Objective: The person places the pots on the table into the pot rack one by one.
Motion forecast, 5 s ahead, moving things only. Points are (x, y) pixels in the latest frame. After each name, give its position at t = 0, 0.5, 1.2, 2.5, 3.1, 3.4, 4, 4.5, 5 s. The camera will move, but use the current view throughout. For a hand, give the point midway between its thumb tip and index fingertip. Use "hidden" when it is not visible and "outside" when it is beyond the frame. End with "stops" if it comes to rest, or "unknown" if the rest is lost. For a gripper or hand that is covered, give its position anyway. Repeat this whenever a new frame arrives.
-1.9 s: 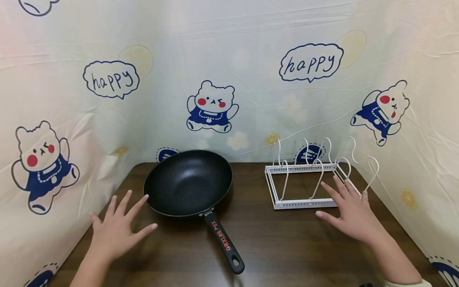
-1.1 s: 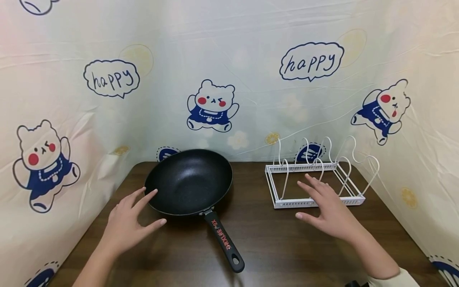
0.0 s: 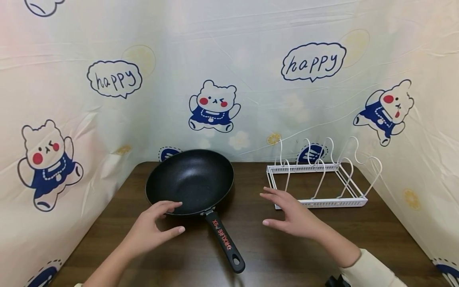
black wok with long handle: (192, 186) (192, 186) (192, 186) (194, 180) (200, 173) (204, 172) (203, 166) (205, 164) (207, 163)
left hand: (176, 217) (189, 226) (203, 231) (211, 219) (216, 217) (220, 216) (224, 216) (225, 213) (228, 213)
right hand: (255, 209) (245, 216) (231, 229) (219, 256) (227, 254) (229, 255) (234, 252) (235, 248) (234, 246)

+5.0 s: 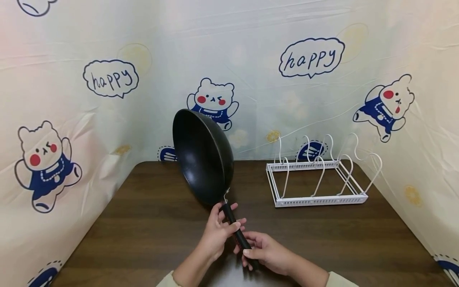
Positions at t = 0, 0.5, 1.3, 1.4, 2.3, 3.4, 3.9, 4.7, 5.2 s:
black wok with long handle: (205, 163) (215, 156) (226, 148) (228, 147) (244, 126) (296, 123) (296, 144) (273, 164) (288, 159)
left hand: (227, 212) (232, 211) (243, 204) (245, 203) (263, 191) (302, 197) (303, 211) (296, 219) (298, 224)
right hand: (233, 245) (237, 250) (247, 244) (248, 243) (262, 231) (292, 233) (295, 247) (294, 256) (293, 254)

